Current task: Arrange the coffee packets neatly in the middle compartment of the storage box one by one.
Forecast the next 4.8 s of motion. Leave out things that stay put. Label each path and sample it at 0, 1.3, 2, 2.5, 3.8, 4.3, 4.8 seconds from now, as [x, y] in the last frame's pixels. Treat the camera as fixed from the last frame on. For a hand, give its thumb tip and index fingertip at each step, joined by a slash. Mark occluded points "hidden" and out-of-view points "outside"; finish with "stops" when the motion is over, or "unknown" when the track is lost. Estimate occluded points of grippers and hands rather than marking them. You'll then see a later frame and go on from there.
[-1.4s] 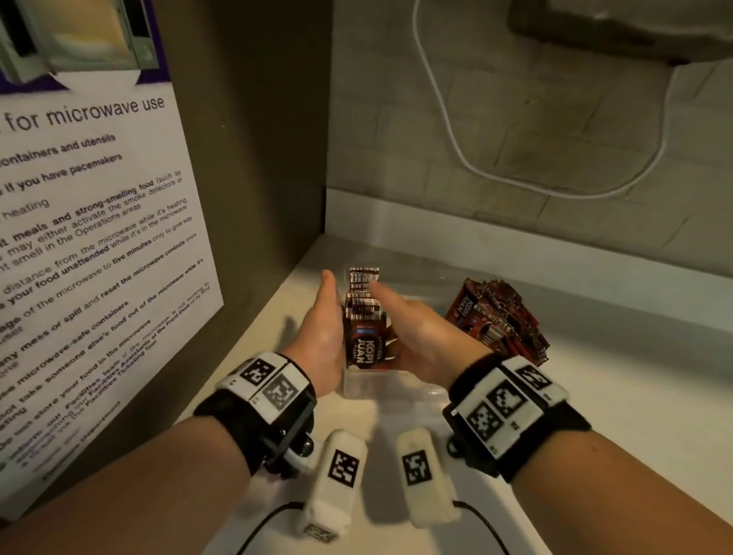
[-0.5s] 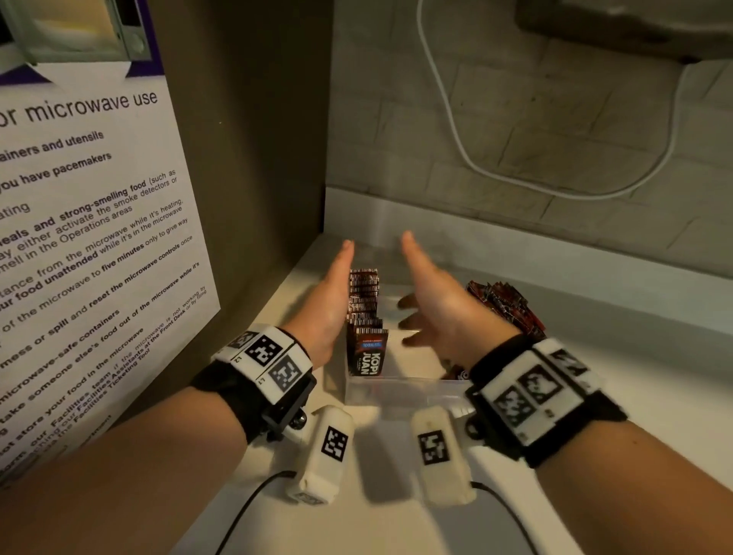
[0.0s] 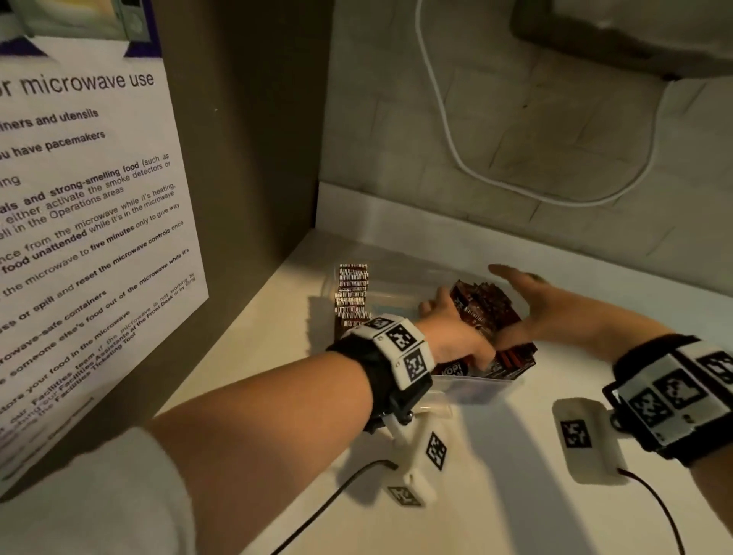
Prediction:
bunch of red and black coffee packets: [472, 320] [469, 324] [452, 319] [449, 305] [450, 307] [447, 306] [437, 313]
left hand: [484, 366]/[440, 288] [461, 345]/[460, 328] [452, 323]/[454, 323] [458, 329]/[455, 319] [455, 324]/[446, 311] [463, 315]/[451, 302] [444, 318]/[435, 312]
right hand: [491, 349]/[485, 266] [464, 354]/[456, 304] [471, 347]/[465, 295] [460, 373]/[431, 370] [473, 403]/[453, 376] [485, 409]/[452, 370] [479, 411]/[448, 371]

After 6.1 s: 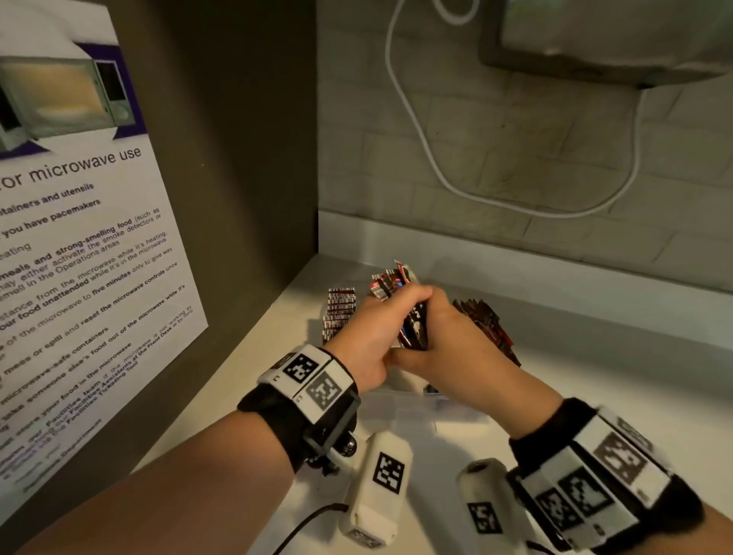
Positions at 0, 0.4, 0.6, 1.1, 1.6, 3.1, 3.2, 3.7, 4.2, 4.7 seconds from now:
bunch of red and black coffee packets: [401, 302] [373, 294] [379, 287] [345, 301] [295, 293] [280, 333] [279, 334] [276, 326] [304, 308] [275, 336]
Kopi Juan coffee packet: hidden hidden hidden [364, 256] [396, 286] [371, 317] [370, 317] [369, 315] hidden hidden
Kopi Juan coffee packet: hidden hidden hidden hidden hidden hidden hidden [293, 309] [355, 297] [378, 326]
left hand: [434, 288]/[439, 297] [405, 275]/[397, 269] [409, 280]/[415, 270] [366, 263]/[377, 259] [348, 293]/[333, 263] [312, 306]/[305, 306] [314, 308]/[304, 306] [302, 313]/[311, 311] [343, 304]/[334, 292] [307, 321]/[303, 321]
right hand: [383, 354]/[403, 303] [355, 341]/[371, 297] [358, 333]/[374, 272] [381, 286]/[394, 288] [418, 283]/[422, 275] [368, 322]/[381, 336] [365, 323]/[378, 337] [372, 328]/[377, 339] [358, 307]/[359, 308] [382, 339]/[385, 333]

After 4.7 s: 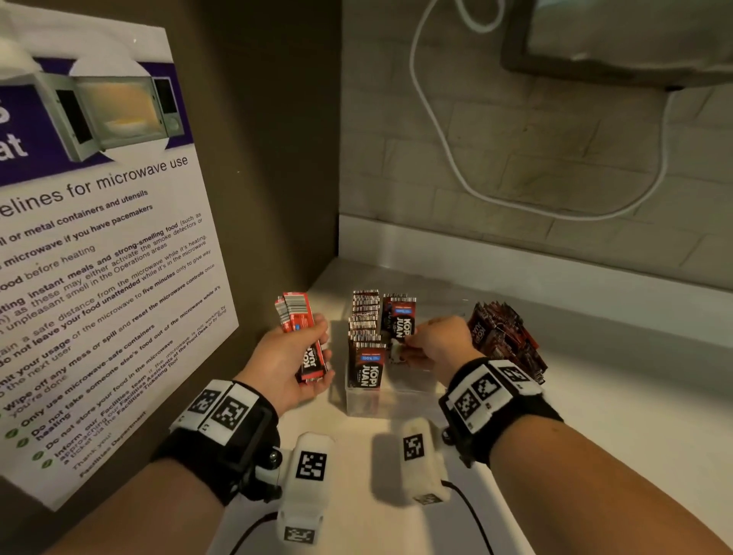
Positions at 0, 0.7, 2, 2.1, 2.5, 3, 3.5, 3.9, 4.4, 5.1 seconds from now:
bunch of red and black coffee packets: [304, 335] [314, 356] [339, 296] [331, 299] [330, 278] [294, 316] [319, 352] [317, 353] [292, 321] [329, 282]
Kopi Juan coffee packet: hidden hidden [384, 292] [393, 311] [389, 302] [415, 318] [395, 321] stops
left hand: [334, 322]/[330, 322] [346, 352]/[341, 349] [370, 263]/[376, 277] [362, 257]/[363, 281] [383, 279]/[360, 260] [328, 305]/[315, 302] [351, 352]/[343, 344] [350, 352]/[340, 343] [310, 312]/[315, 306] [359, 269]/[353, 266]
right hand: [405, 341]/[409, 334] [387, 337]/[401, 335] [385, 309]/[386, 298] [399, 301]/[401, 288] [410, 298]/[412, 277] [418, 328]/[417, 323] [395, 336]/[404, 334] [393, 334]/[403, 332] [407, 304]/[429, 305] [413, 281]/[409, 270]

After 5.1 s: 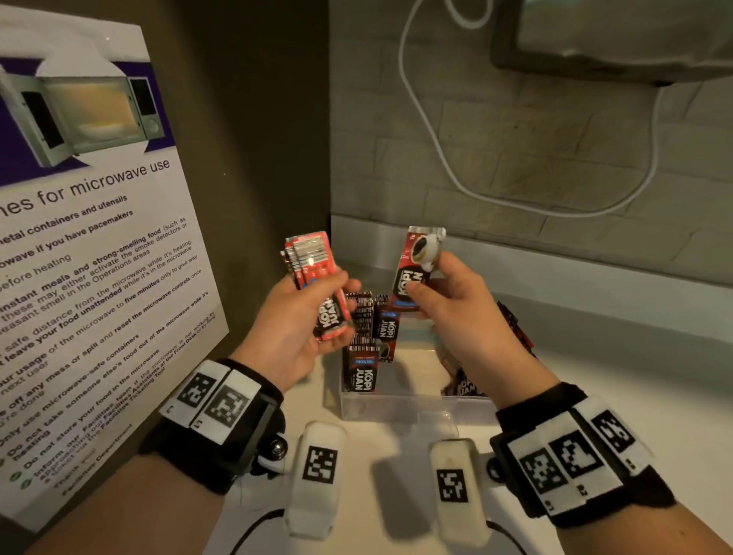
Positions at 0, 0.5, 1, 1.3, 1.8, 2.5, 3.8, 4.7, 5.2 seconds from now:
bunch of red and black coffee packets: [320, 286] [353, 300] [290, 326] [309, 358] [312, 358] [313, 308] [289, 330] [306, 360] [306, 360]
Kopi Juan coffee packet: [416, 269] [391, 304] [401, 326] [390, 328] [387, 327] [384, 327] [384, 327] hidden hidden
Kopi Juan coffee packet: hidden hidden hidden hidden hidden [341, 299] [400, 333] [389, 331] [388, 331]
left hand: [350, 272]/[345, 269] [391, 319]/[383, 302] [322, 309]/[316, 316] [336, 352]/[334, 354] [345, 358]/[337, 354] [348, 293]/[346, 287] [329, 345]/[312, 341] [345, 368]/[322, 359] [344, 369]/[322, 361]
right hand: [406, 283]/[402, 272] [389, 299]/[399, 276] [403, 337]/[411, 331] [389, 342]/[398, 337] [389, 339]/[400, 338] [384, 293]/[397, 289] [402, 346]/[413, 337] [388, 342]/[397, 338] [389, 342]/[398, 338]

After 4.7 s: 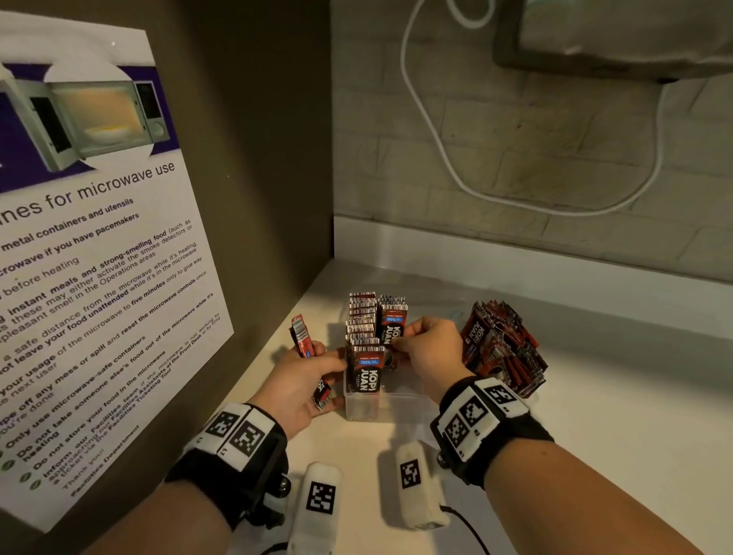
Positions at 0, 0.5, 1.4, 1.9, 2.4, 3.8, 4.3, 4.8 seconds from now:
bunch of red and black coffee packets: [310, 360] [311, 361] [309, 304] [331, 302] [302, 311] [297, 340] [326, 286] hidden
Kopi Juan coffee packet: hidden hidden [338, 297] [394, 335] [421, 317] [390, 336] stops
Kopi Juan coffee packet: hidden hidden hidden hidden hidden hidden [357, 283] [397, 279]
left hand: [350, 368]/[327, 359] [348, 369]/[326, 361] [352, 292]/[346, 281] [383, 298]/[357, 289] [341, 301]/[327, 305] [312, 325]/[316, 335] [368, 271]/[363, 261] [387, 308]/[376, 299]
right hand: [392, 342]/[401, 338] [392, 342]/[402, 338] [370, 301]/[381, 302] [392, 322]/[384, 313] [428, 319]/[431, 317] [405, 320]/[424, 313] [352, 324]/[370, 317] [405, 263]/[412, 262]

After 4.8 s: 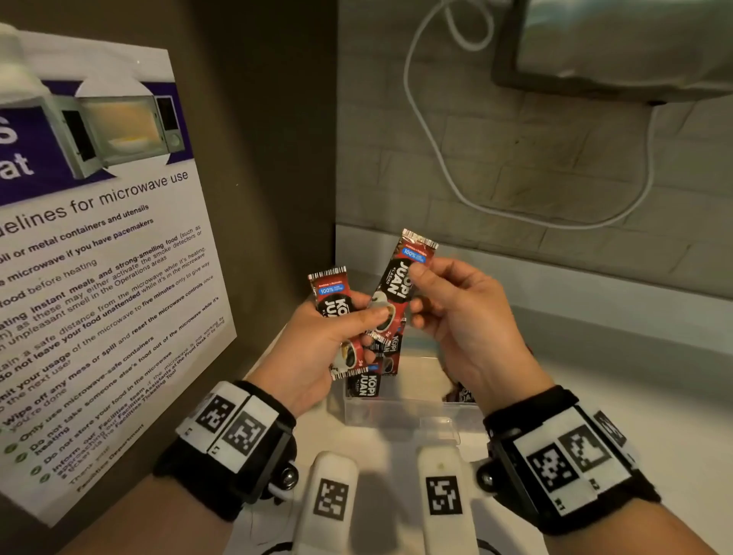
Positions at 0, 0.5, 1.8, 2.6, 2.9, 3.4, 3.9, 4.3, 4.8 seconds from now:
Kopi Juan coffee packet: [397, 286] [408, 340] [390, 347] [389, 345] hidden hidden hidden hidden hidden
Kopi Juan coffee packet: [339, 322] [314, 362] [315, 374] [424, 328] [392, 355] [390, 345] stops
left hand: [388, 314]/[377, 306] [325, 331]/[331, 341] [326, 344]/[333, 357] [392, 303]/[376, 271] [389, 337]/[383, 290] [383, 317]/[390, 316] [384, 317]/[391, 316] [382, 316]/[389, 316] [384, 304]/[396, 304]
right hand: [406, 271]/[412, 270] [411, 353]/[419, 347] [395, 355]/[412, 345] [417, 345]/[420, 334] [392, 376]/[398, 371] [382, 370]/[399, 353] [387, 365]/[402, 348] [385, 365]/[402, 351] [402, 356]/[416, 334]

